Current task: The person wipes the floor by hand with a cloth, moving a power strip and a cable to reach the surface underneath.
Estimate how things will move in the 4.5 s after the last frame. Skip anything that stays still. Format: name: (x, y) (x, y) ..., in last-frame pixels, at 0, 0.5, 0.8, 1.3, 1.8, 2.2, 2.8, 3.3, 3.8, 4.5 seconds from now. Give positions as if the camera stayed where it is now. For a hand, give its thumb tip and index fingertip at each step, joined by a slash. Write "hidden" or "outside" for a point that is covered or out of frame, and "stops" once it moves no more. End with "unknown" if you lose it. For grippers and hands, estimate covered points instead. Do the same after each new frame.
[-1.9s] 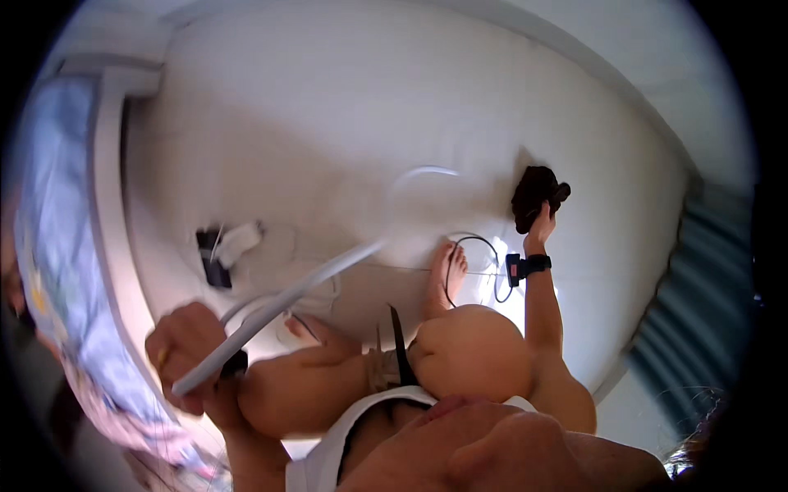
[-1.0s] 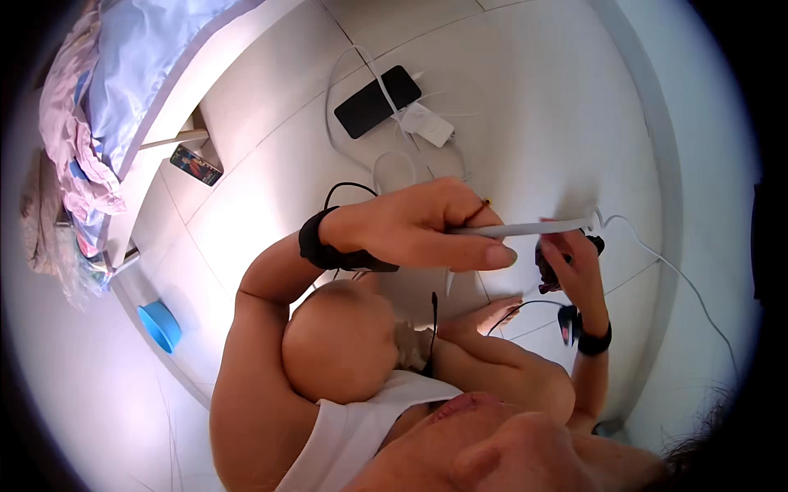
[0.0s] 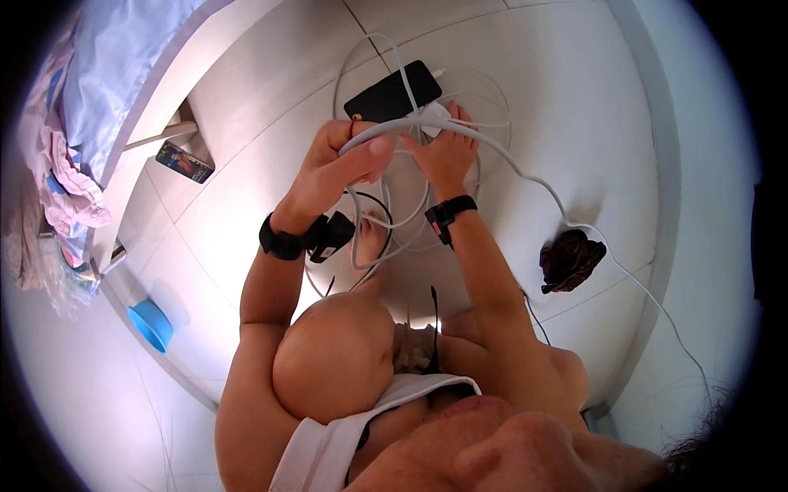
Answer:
white power strip with charger: (436, 121) (437, 119) (435, 121) (462, 123) (513, 130) (551, 137) (636, 203) (701, 319) (672, 394) (636, 379)
long gray power cable: (363, 135) (360, 151) (361, 160) (375, 157) (384, 127) (398, 165) (434, 181) (522, 267) (624, 356) (618, 385)
black smartphone: (393, 96) (393, 96) (394, 96) (424, 96) (476, 89) (506, 85) (592, 136) (701, 264) (684, 372) (650, 361)
left hand: (382, 140)/(369, 169) (382, 153)/(369, 178) (394, 171)/(383, 175) (407, 170)/(399, 165) (390, 120)/(383, 92) (403, 139)/(354, 96) (430, 186)/(430, 182) (529, 244)/(521, 243) (648, 330)/(635, 329) (638, 366)/(630, 368)
right hand: (405, 134)/(452, 100) (424, 129)/(449, 104) (428, 132)/(446, 106) (453, 134)/(472, 110) (493, 135)/(515, 116) (518, 136)/(543, 115) (575, 179)/(599, 162) (670, 283)/(676, 282) (656, 368)/(659, 367) (609, 366)/(611, 373)

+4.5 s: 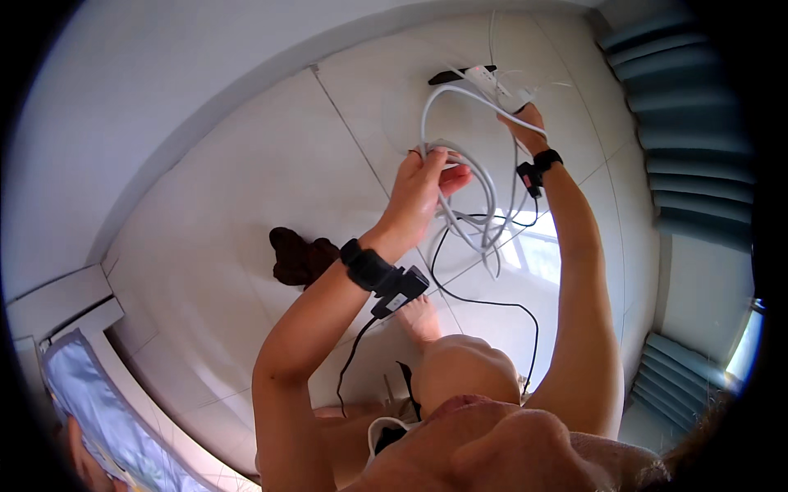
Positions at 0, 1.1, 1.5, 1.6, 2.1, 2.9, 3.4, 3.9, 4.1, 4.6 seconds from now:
white power strip with charger: (496, 90) (467, 127) (465, 147) stops
long gray power cable: (465, 191) (457, 203) (449, 207) (448, 211) (446, 209) (448, 239) (506, 215) (506, 203) (521, 205) (523, 200)
black smartphone: (458, 75) (475, 108) stops
left hand: (440, 143)/(451, 147) (421, 165)/(431, 172) (411, 155)/(420, 162) (408, 155)/(417, 162) (399, 152)/(411, 159) (436, 219)/(442, 224) (443, 244)/(433, 243) (422, 249)/(420, 246) (425, 243)/(425, 240) (419, 242)/(419, 237)
right hand: (496, 112)/(510, 100) (461, 155)/(468, 133) (497, 197)/(500, 182) (489, 223)/(490, 209) (505, 323)/(499, 321) (452, 279)/(453, 278) (525, 221)/(526, 222) (505, 213)/(507, 205) (466, 226)/(467, 195) (502, 187)/(499, 176)

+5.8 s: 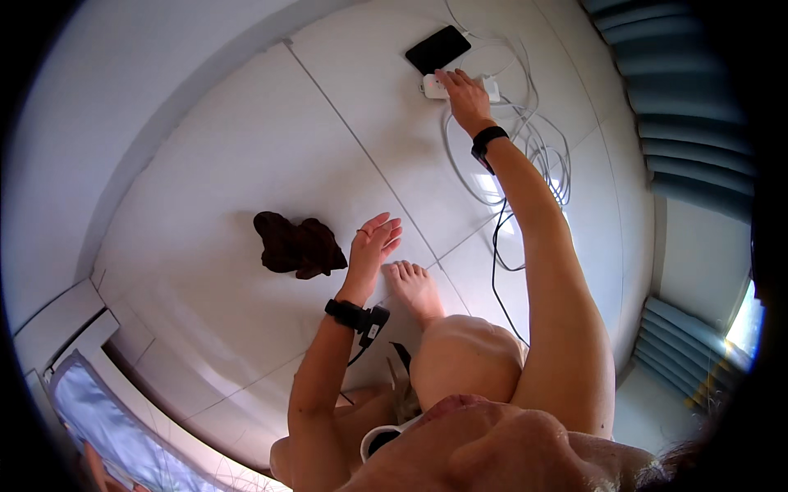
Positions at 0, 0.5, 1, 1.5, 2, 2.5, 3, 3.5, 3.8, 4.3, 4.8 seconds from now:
dark brown cloth: (298, 245) (298, 245) (298, 245) (298, 245) (298, 245) (298, 245) (298, 245) (358, 191) (370, 209) (356, 214) (371, 209)
black smartphone: (438, 49) (443, 43) (448, 41) (539, 45) (542, 97) (510, 110) (499, 106) stops
right hand: (449, 86)/(435, 67) (406, 46)/(446, 24) (425, 37)/(476, 24) (562, 50)/(523, 36) (557, 110)/(545, 88) (504, 134)/(526, 98) (460, 154)/(457, 141) (357, 193)/(345, 168) (367, 188)/(351, 182) (365, 186)/(341, 180) (369, 159)/(352, 157)

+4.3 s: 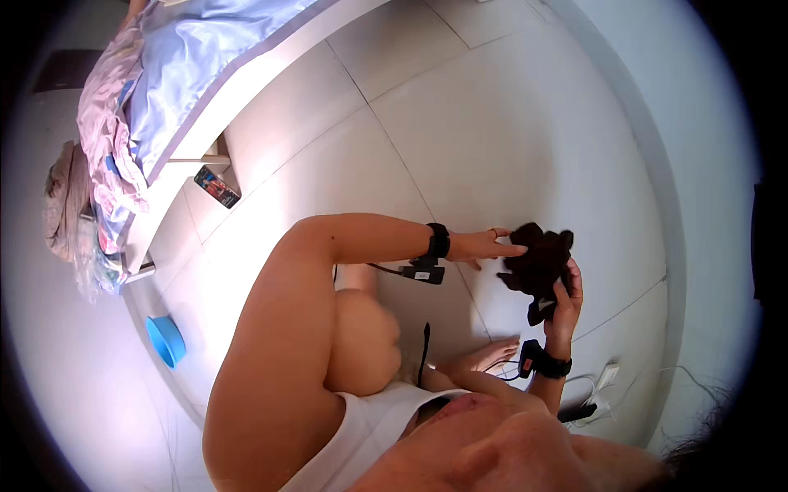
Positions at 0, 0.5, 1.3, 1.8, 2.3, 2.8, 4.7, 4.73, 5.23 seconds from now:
dark brown cloth: (538, 266) (538, 282) (636, 257) (577, 163) (645, 273) (515, 221) (641, 316) (641, 305) (526, 244)
left hand: (522, 252)/(515, 241) (532, 264)/(528, 265) (500, 141)/(506, 117) (499, 144)/(506, 117) (503, 149)/(511, 121) (502, 138)/(508, 117) (552, 195)/(569, 179) (553, 196)/(570, 179) (552, 171)/(547, 167)
right hand: (556, 279)/(566, 255) (575, 286)/(580, 270) (625, 236)/(651, 247) (559, 169)/(572, 155) (635, 250)/(658, 258) (523, 233)/(524, 213) (643, 302)/(656, 310) (642, 294)/(657, 299) (540, 237)/(546, 215)

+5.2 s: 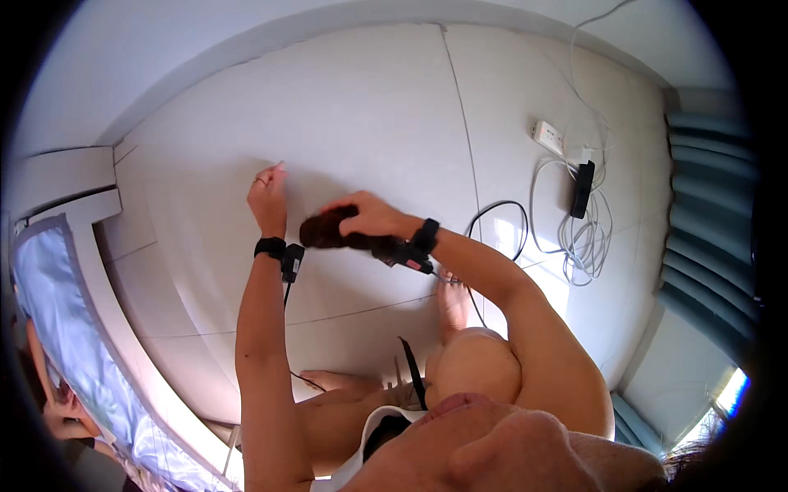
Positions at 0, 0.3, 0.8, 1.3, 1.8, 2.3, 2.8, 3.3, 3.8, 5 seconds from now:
dark brown cloth: (348, 230) (389, 145) (383, 152) (383, 152) (383, 152) (383, 152) (383, 152) (383, 152) (383, 152) (373, 194)
left hand: (284, 168)/(281, 168) (321, 163)/(303, 140) (321, 170)/(303, 145) (321, 177)/(302, 150) (321, 180)/(302, 153) (322, 180)/(303, 153) (322, 179)/(303, 153) (322, 178)/(303, 153) (322, 177)/(303, 152) (312, 179)/(303, 156)
right hand: (344, 214)/(326, 193) (377, 148)/(381, 127) (419, 85)/(429, 111) (414, 91)/(430, 116) (415, 72)/(424, 93) (410, 82)/(425, 100) (397, 100)/(417, 121) (396, 101)/(412, 121) (405, 111)/(410, 115) (383, 196)/(368, 167)

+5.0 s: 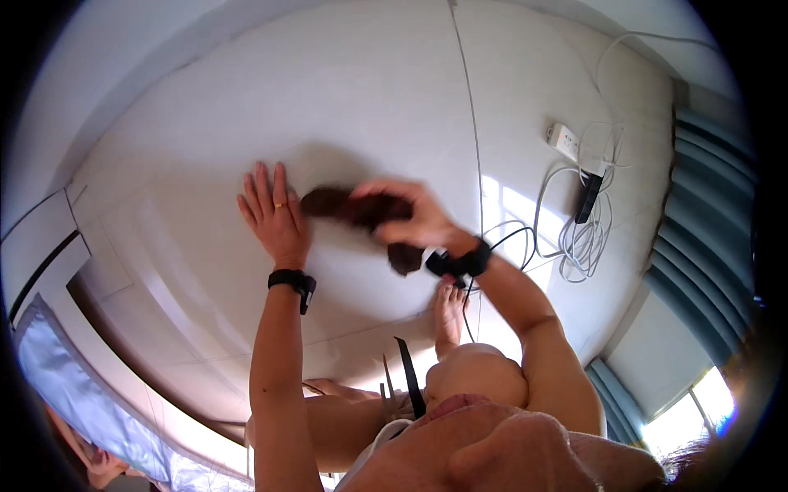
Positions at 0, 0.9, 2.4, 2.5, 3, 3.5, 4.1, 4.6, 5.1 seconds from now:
dark brown cloth: (369, 215) (359, 181) (359, 181) (359, 181) (397, 86) (422, 109) (377, 233) (468, 95) (395, 192)
left hand: (291, 189)/(278, 162) (287, 189)/(277, 163) (289, 189)/(281, 162) (289, 188)/(280, 163) (289, 189)/(280, 162) (293, 194)/(284, 167) (288, 186)/(279, 159) (286, 178)/(280, 153) (244, 199)/(232, 185)
right hand: (383, 222)/(362, 185) (432, 70)/(423, 71) (428, 66)/(439, 82) (422, 83)/(431, 86) (414, 114)/(412, 72) (421, 137)/(419, 97) (382, 257)/(365, 225) (450, 114)/(462, 81) (407, 196)/(393, 166)

